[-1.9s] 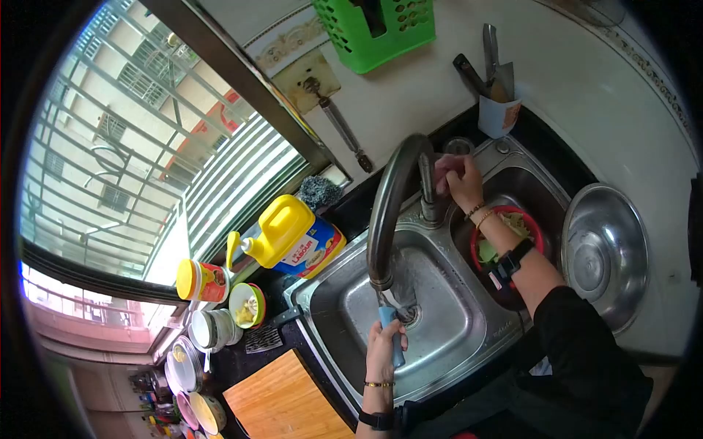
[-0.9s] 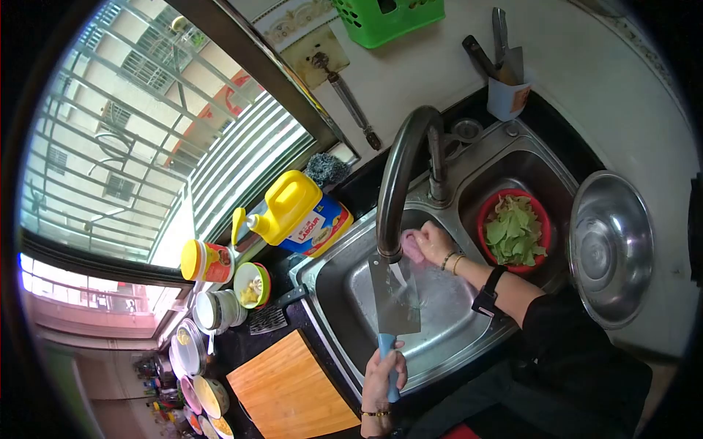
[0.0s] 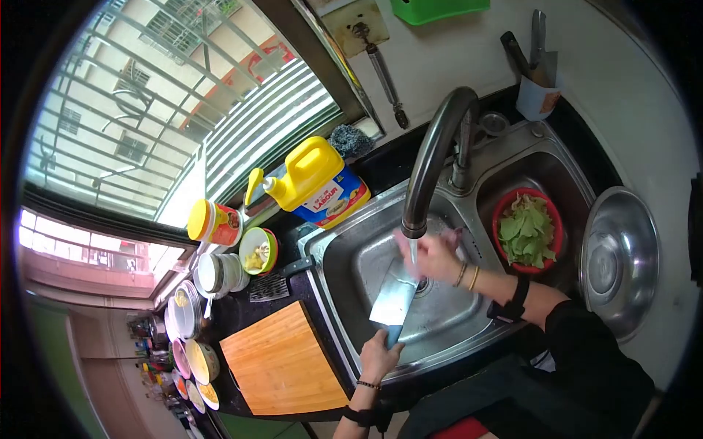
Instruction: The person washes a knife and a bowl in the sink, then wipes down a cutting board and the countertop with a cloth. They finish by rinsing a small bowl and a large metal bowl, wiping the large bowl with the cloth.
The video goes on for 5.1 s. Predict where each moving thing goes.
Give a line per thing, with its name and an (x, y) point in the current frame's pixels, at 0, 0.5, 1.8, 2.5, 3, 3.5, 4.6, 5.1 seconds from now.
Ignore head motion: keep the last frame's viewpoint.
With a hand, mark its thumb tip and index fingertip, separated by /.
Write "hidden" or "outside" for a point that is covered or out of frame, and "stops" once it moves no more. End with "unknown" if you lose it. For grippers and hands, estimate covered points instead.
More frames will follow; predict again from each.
cleaver with blue handle: (394, 302) (404, 308) (414, 254) (427, 258) (428, 272) (427, 290) (410, 312) (479, 339)
pink cloth: (417, 250) hidden (443, 246) stops
left hand: (402, 344)/(389, 337) (410, 350)/(393, 341) (412, 258)/(421, 271) (432, 278)/(433, 285) (428, 321)/(417, 307) (430, 333)/(416, 320) (413, 344)/(427, 336) (473, 343)/(499, 344)
right hand: (406, 250)/(414, 254) (397, 251)/(403, 246) (519, 327)/(519, 316) (612, 330)/(590, 329) (620, 330)/(601, 323) (498, 282)/(510, 247) (461, 366)/(441, 329) (479, 365)/(484, 342)

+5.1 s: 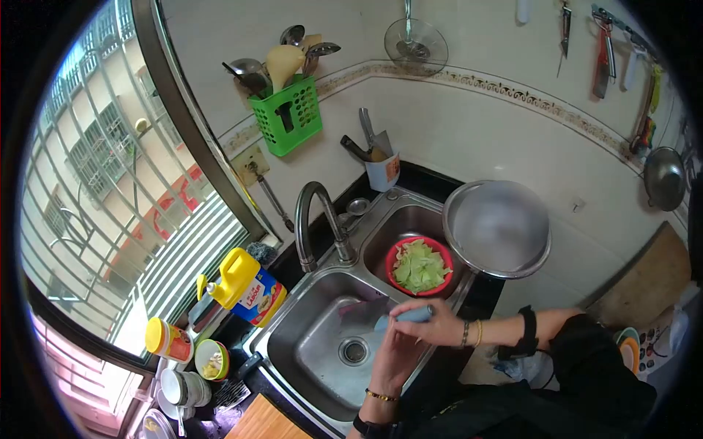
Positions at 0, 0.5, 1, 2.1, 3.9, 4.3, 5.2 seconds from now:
cleaver with blue handle: (395, 320) (395, 126) hidden (366, 139) stops
wooden cutting board: (264, 424) (264, 424) (264, 424) (264, 424) hidden hidden (306, 330)
left hand: (390, 321)/(410, 313) (373, 389)/(381, 379) unknown
right hand: (401, 327)/(395, 315) (399, 124)/(405, 128) unknown

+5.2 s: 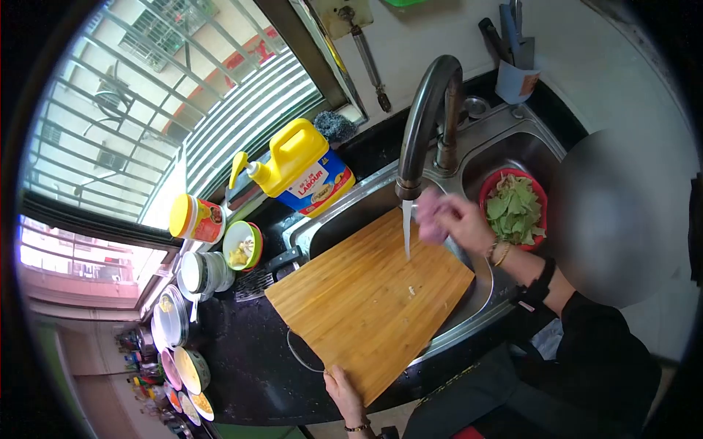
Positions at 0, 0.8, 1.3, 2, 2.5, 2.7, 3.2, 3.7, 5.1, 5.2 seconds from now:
pink cloth: (431, 216) (347, 331) (444, 241) (349, 264) (444, 227) (413, 227) (335, 320) (446, 284) (434, 222) (441, 218)
wooden cutting board: (368, 301) (367, 284) (363, 285) (362, 282) (350, 289) (349, 289) (357, 288) stops
left hand: (335, 368)/(338, 363) (310, 356)/(321, 346) (315, 348)/(326, 358) (316, 345)/(324, 350) (316, 345)/(323, 349) (316, 344)/(324, 349) (301, 346)/(322, 340) stops
right hand: (438, 213)/(439, 207) (343, 360)/(340, 347) (423, 240)/(428, 235) (336, 269)/(332, 262) (427, 226)/(434, 225) (394, 229)/(394, 227) (341, 341)/(339, 341) (446, 295)/(440, 294) (428, 241)/(431, 233) (433, 238)/(435, 233)

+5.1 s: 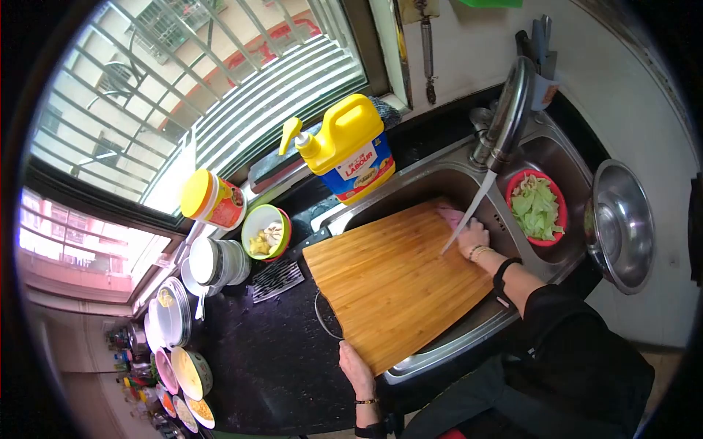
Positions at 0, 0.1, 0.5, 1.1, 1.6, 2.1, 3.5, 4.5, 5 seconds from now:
pink cloth: (454, 221) (460, 217) (386, 244) (424, 215) (392, 222) (352, 278) (344, 283) (336, 255) (473, 243)
left hand: (341, 342)/(354, 337) (341, 342)/(354, 337) (341, 342)/(354, 338) (341, 342)/(354, 340) (342, 342)/(356, 340) (338, 343)/(355, 339) (338, 342)/(355, 339) (376, 345)/(357, 343) (402, 334)/(391, 331)
right hand: (458, 236)/(460, 229) (462, 233)/(463, 228) (385, 260)/(389, 254) (436, 227)/(439, 221) (389, 234)/(383, 226) (354, 302)/(349, 299) (344, 277)/(345, 273) (358, 271)/(349, 257) (465, 238)/(470, 230)

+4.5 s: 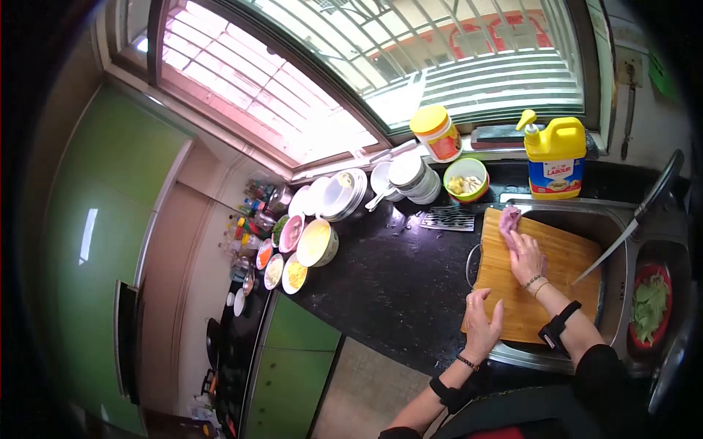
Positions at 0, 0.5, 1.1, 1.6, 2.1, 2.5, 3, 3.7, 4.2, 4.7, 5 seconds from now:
pink cloth: (510, 226) (594, 299) (601, 250) (567, 260) (556, 291) (591, 257) (589, 254) (607, 263) (601, 235) (602, 263) (598, 304)
left hand: (498, 301)/(488, 290) (517, 308)/(512, 301) (598, 249)/(597, 261) (555, 259)/(559, 266) (537, 285)/(542, 289) (583, 239)/(587, 243) (574, 226)/(580, 228) (601, 269)/(600, 249) (608, 240)/(606, 242) (604, 275)/(599, 265) (595, 309)/(597, 297)
right hand: (517, 248)/(517, 233) (592, 290)/(599, 287) (606, 259)/(605, 248) (566, 277)/(564, 270) (578, 308)/(576, 299) (593, 272)/(593, 270) (606, 260)/(608, 260) (604, 251)/(610, 255) (654, 226)/(659, 214) (656, 209)/(662, 197) (603, 285)/(591, 301)

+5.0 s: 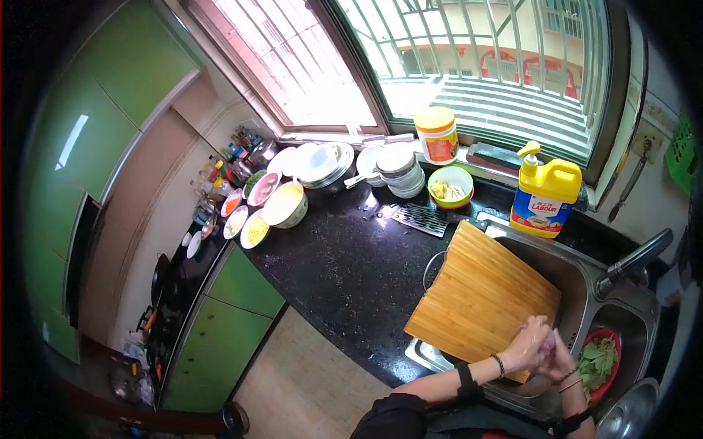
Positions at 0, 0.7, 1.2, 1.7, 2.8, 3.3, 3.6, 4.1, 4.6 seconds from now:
pink cloth: (547, 345) (536, 361) hidden hidden (259, 357) (244, 319) (253, 293) (240, 254) (260, 251)
left hand: (543, 349)/(548, 337) (542, 332)/(551, 329) (548, 328)/(552, 323) (533, 319)/(530, 330) (246, 357)/(245, 348) (238, 319)/(241, 311) (245, 294)/(249, 286) (235, 260)/(242, 256) (239, 272)/(243, 273)
right hand: (556, 328)/(540, 340) (556, 343)/(523, 346) (517, 353)/(517, 349) (512, 354)/(519, 346) (280, 359)/(287, 357) (248, 327)/(257, 312) (251, 296)/(259, 297) (240, 254)/(246, 249) (254, 262)/(255, 250)

